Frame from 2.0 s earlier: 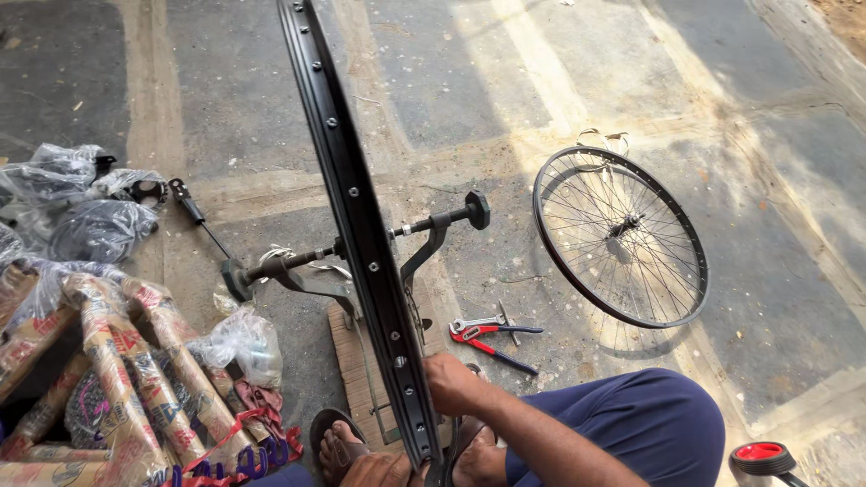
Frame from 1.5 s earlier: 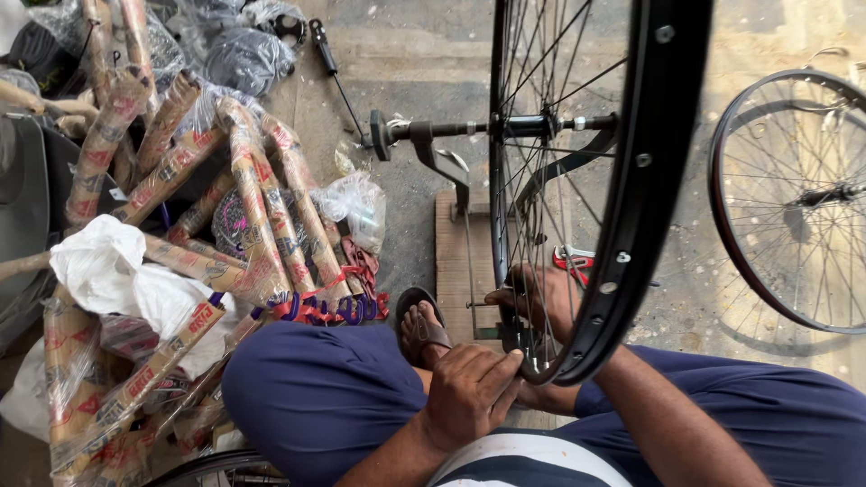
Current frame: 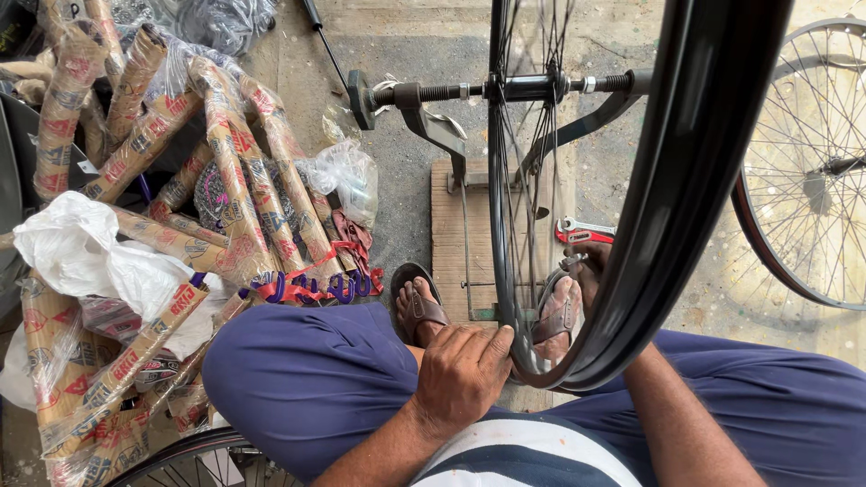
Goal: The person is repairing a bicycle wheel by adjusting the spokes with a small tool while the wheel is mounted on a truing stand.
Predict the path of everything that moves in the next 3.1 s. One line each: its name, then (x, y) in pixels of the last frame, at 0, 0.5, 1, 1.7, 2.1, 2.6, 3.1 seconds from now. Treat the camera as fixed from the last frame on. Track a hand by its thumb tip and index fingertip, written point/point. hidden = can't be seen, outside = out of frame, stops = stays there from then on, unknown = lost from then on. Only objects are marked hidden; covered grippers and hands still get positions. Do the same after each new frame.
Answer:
black spoked bicycle wheel: (555, 95) (554, 95) (553, 93) (557, 80) (569, 75) stops
small metal spoke wrench: (572, 262) (569, 264) (567, 265) (549, 279) (537, 288) (551, 277) (565, 265)
left hand: (510, 356)/(509, 326) (513, 358)/(510, 330) (518, 370)/(512, 342) (547, 255)/(505, 202) (543, 271)/(519, 220) (540, 270)/(517, 220) (534, 252)/(528, 238)
right hand: (574, 259)/(571, 247) (573, 264)/(572, 252) (570, 266)/(567, 254) (540, 280)/(537, 266) (543, 291)/(532, 278) (522, 282)/(534, 275) (566, 270)/(560, 250)

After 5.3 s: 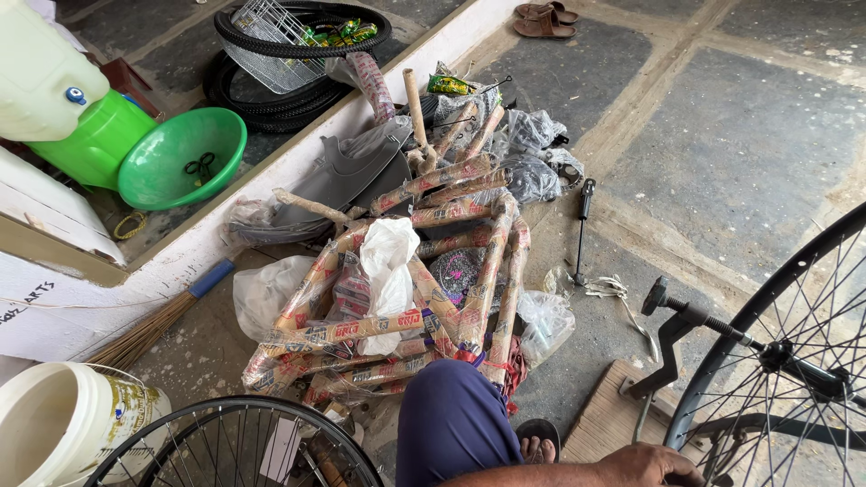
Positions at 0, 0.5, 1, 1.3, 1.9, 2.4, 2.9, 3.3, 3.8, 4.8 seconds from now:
black spoked bicycle wheel: (805, 372) (806, 371) (809, 372) (821, 380) (816, 400) (815, 402) (818, 404) (817, 404) (830, 406) (825, 405)
left hand: outside outside outside/(693, 483) outside/(713, 481) outside outside outside outside outside outside

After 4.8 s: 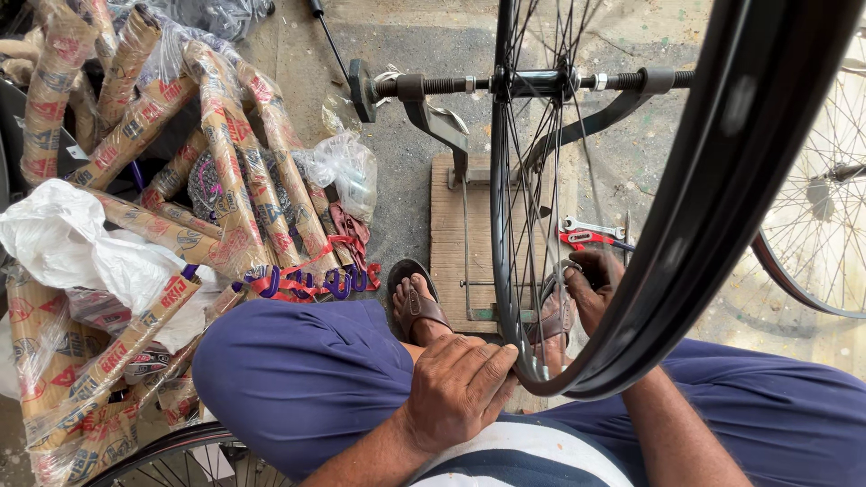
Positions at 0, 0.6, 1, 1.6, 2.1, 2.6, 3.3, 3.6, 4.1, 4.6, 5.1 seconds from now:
black spoked bicycle wheel: (562, 88) (540, 85) (559, 74) (556, 74) (557, 77) (558, 89) (525, 69) (528, 68) (524, 78) (581, 78) (562, 79)
small metal spoke wrench: (566, 268) (529, 274) (524, 271) (520, 272) (557, 260) hidden hidden hidden hidden hidden (592, 257)
left hand: (516, 379)/(512, 347) (504, 243)/(502, 219) (523, 244)/(519, 235) (525, 245)/(521, 236) (534, 258)/(523, 247) (525, 281)/(500, 247) (504, 225)/(482, 205) (476, 194)/(464, 186) (23, 218)/(19, 207) (585, 386)/(568, 350) (511, 359)/(510, 327)
right hand: (569, 268)/(573, 258) (529, 279)/(525, 258) (524, 283)/(526, 258) (503, 281)/(505, 263) (558, 267)/(552, 247) (511, 276)/(504, 257) unknown

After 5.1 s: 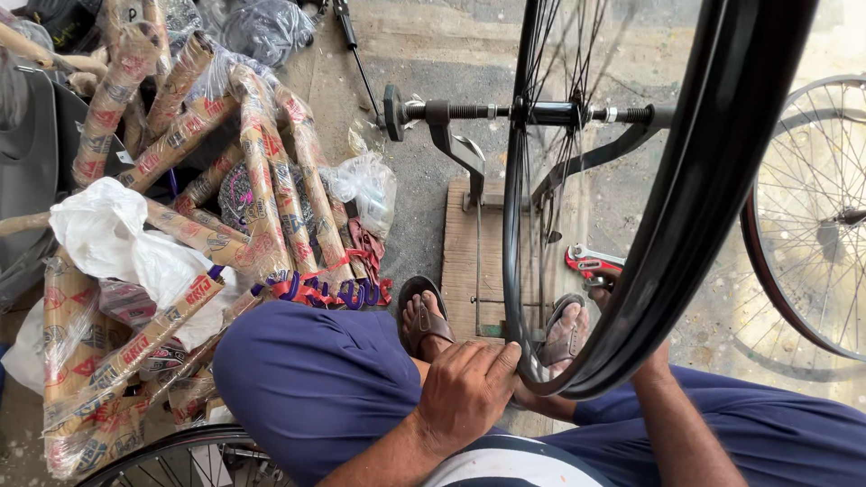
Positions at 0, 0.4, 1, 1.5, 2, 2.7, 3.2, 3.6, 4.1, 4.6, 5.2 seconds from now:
black spoked bicycle wheel: (568, 116) (570, 119) (571, 119) (571, 117) (556, 113) (560, 95) (566, 95) (569, 94) (592, 108) (584, 105) (580, 109)
small metal spoke wrench: (595, 283) (594, 284) (592, 286) (596, 288) (571, 291) hidden hidden hidden hidden hidden hidden
left hand: (512, 374)/(513, 343) (515, 375)/(515, 344) (516, 374)/(516, 346) (528, 393)/(521, 362) (517, 309)/(515, 298) (553, 264)/(554, 247) (548, 273)/(543, 253) (554, 288)/(540, 265) (553, 303)/(539, 287) (546, 325)/(550, 313) (558, 340)/(556, 313)
right hand: (593, 294)/(601, 279) (592, 300)/(600, 285) (588, 288)/(593, 271) (597, 282)/(596, 262) (575, 296)/(572, 272) (502, 264)/(503, 238) unknown

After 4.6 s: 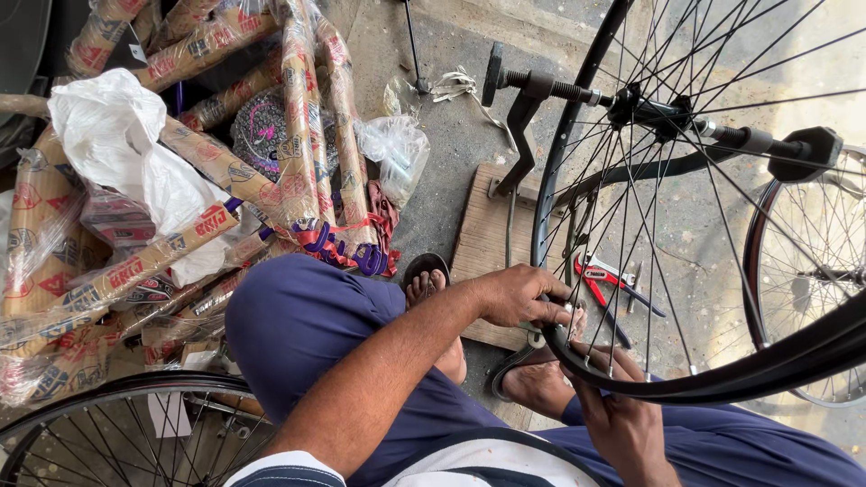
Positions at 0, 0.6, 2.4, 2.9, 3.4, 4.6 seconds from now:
black spoked bicycle wheel: (654, 115) (654, 117) (627, 101) (652, 124) (670, 132) (654, 132)
small metal spoke wrench: hidden hidden hidden hidden (553, 281) (575, 275)
left hand: (571, 322)/(570, 311) (587, 338)/(582, 312) (592, 257)/(600, 228) (569, 315)/(564, 284) (550, 288)/(543, 280) (546, 374)/(552, 346)
right hand: (575, 370)/(573, 347) (589, 382)/(591, 356) unknown

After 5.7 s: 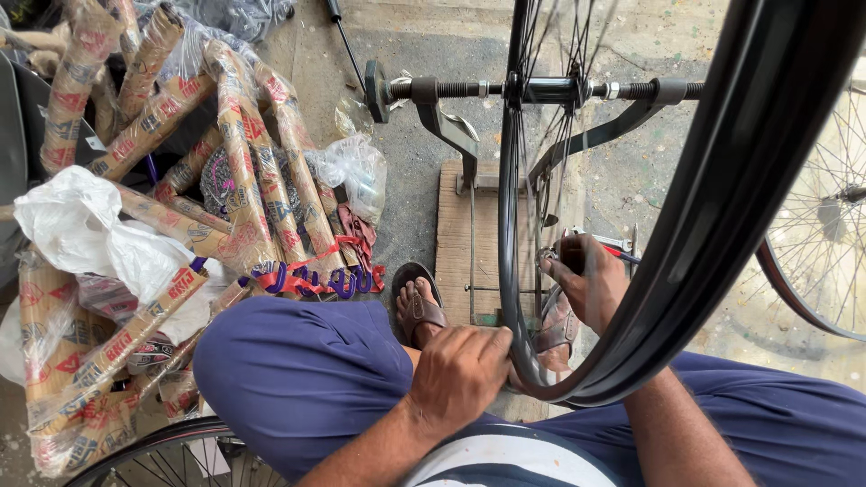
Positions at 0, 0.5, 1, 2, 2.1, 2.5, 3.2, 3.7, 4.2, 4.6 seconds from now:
small metal spoke wrench: (548, 256) (546, 256) (547, 256) (546, 255) (546, 255) (547, 256) (548, 257) (527, 273) (517, 275) (515, 279)
left hand: (507, 355)/(504, 327) (513, 365)/(510, 335) (519, 371)/(517, 342) (516, 365)/(511, 335) (515, 366)/(512, 336) (516, 368)/(513, 336) (517, 370)/(515, 339) (519, 373)/(518, 341) (518, 365)/(517, 337) (517, 365)/(517, 339)
right hand: (543, 263)/(561, 253) (541, 264)/(563, 250) (542, 263)/(561, 251) (543, 265)/(561, 252) (543, 265)/(562, 253) (543, 266)/(559, 253) (546, 262)/(561, 253) (528, 279)/(531, 259) (511, 290)/(528, 268) (508, 292)/(514, 267)

